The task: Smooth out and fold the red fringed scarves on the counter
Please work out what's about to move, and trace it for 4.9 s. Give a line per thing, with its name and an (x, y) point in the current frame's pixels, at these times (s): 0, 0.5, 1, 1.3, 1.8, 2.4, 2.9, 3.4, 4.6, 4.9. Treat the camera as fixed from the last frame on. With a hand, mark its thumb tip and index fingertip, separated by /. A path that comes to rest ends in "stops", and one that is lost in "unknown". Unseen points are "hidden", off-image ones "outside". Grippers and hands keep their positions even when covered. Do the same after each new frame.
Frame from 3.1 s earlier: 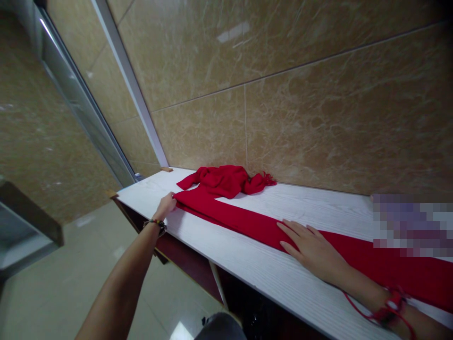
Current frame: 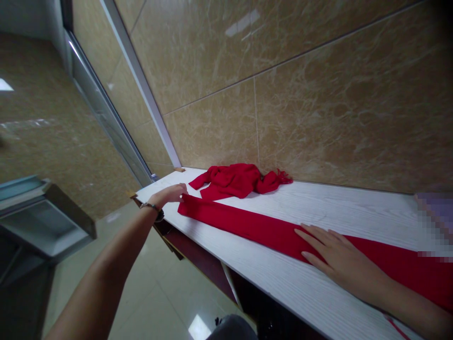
long red fringed scarf: (315, 246) (322, 248) (322, 248) (326, 251) (325, 250) (325, 250) (327, 249) (327, 248) (351, 249) (357, 246)
left hand: (182, 201)/(185, 200) (196, 203)/(197, 194) (199, 210)/(208, 205) (200, 219)/(211, 215) (204, 219)/(208, 217) (215, 222)/(218, 219) (200, 215)/(207, 216) (196, 220)/(202, 220) (251, 233)/(254, 216) (266, 238)/(264, 236)
right hand: (301, 254)/(293, 232) (302, 255)/(294, 233) (292, 249)/(283, 232) (235, 231)/(233, 228) (241, 229)/(239, 233) (237, 225)/(237, 229) (235, 225)/(236, 228) (236, 234)/(236, 236) (284, 249)/(275, 240) (314, 259)/(305, 253)

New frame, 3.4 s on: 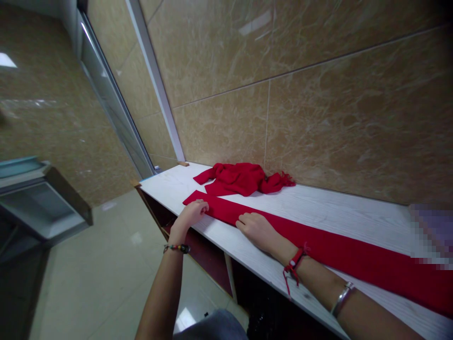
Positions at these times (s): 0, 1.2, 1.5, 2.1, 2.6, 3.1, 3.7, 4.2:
long red fringed scarf: (326, 246) (346, 248) (351, 246) (350, 247) (348, 246) (347, 246) (333, 241) (333, 241)
left hand: (201, 212)/(207, 212) (254, 228)/(257, 212) (269, 233)/(267, 231) (268, 233)/(278, 236) (272, 229)/(277, 235) (274, 237)/(278, 237) (298, 245)/(296, 227) (294, 238)/(292, 220)
right hand: (241, 228)/(240, 230) (286, 244)/(278, 235) (313, 254)/(305, 248) (318, 249)/(306, 248) (317, 245)/(310, 245) (318, 257)/(311, 257) (373, 307)/(341, 263) outside

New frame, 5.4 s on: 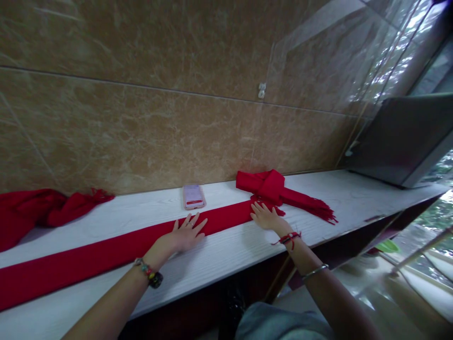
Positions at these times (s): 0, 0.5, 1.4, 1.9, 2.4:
long red fringed scarf: (152, 241) (152, 241) (151, 242) (143, 241) (140, 244)
left hand: (203, 234)/(205, 220) (168, 236)/(172, 224) (117, 246)/(124, 232) (145, 207)/(154, 204) (152, 229)/(160, 215)
right hand: (252, 215)/(250, 207) (224, 217)/(218, 210) (248, 213)/(242, 207) (171, 204)/(175, 207) (191, 211)/(180, 204)

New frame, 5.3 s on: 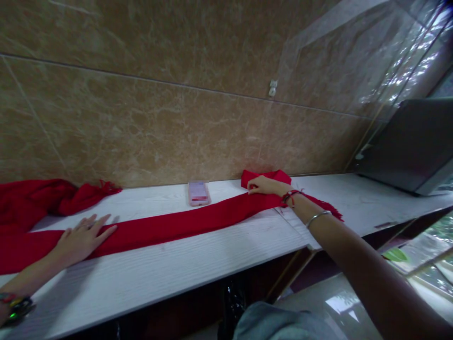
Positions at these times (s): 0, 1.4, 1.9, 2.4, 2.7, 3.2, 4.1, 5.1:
left hand: (102, 229)/(114, 222) (183, 226)/(185, 214) (178, 231)/(181, 218) (51, 257)/(71, 250) (43, 267)/(64, 255) (8, 276)/(27, 256) outside (48, 245)/(59, 236)
right hand: (250, 194)/(251, 193) (228, 214)/(222, 205) (243, 204)/(241, 194) (216, 222)/(211, 212) (218, 221)/(214, 211) (120, 258)/(114, 245) (123, 257)/(119, 244) (235, 218)/(232, 209)

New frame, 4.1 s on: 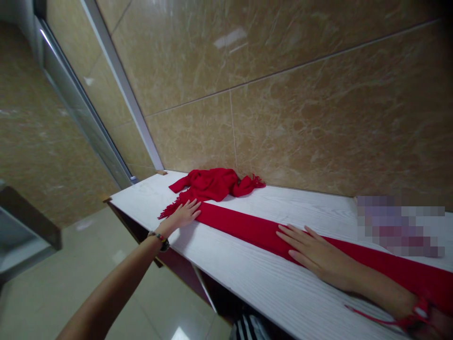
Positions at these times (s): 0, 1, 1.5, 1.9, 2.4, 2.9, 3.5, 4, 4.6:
long red fringed scarf: (301, 244) (301, 244) (301, 244) (301, 244) (301, 244) (301, 244) (311, 243) stops
left hand: (200, 211)/(203, 205) (230, 208)/(232, 203) (357, 267)/(368, 253) (413, 279)/(420, 261) (423, 290)/(428, 290) outside outside outside outside
right hand: (288, 254)/(276, 235) outside outside outside outside unknown

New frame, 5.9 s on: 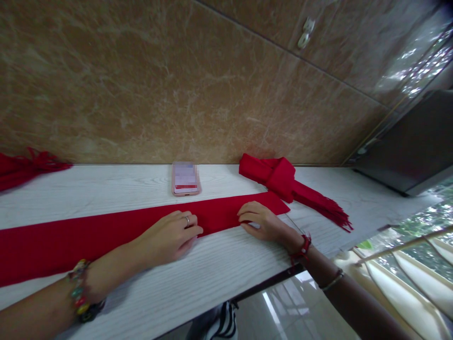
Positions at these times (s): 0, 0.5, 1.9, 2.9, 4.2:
long red fringed scarf: (127, 232) (129, 234) (129, 234) (129, 234) (124, 220)
left hand: (197, 235)/(202, 236) (196, 229)/(198, 214) unknown
right hand: (244, 223)/(239, 225) (208, 224)/(200, 207) (78, 276)/(78, 245) (78, 274)/(75, 245) (263, 196)/(266, 193)

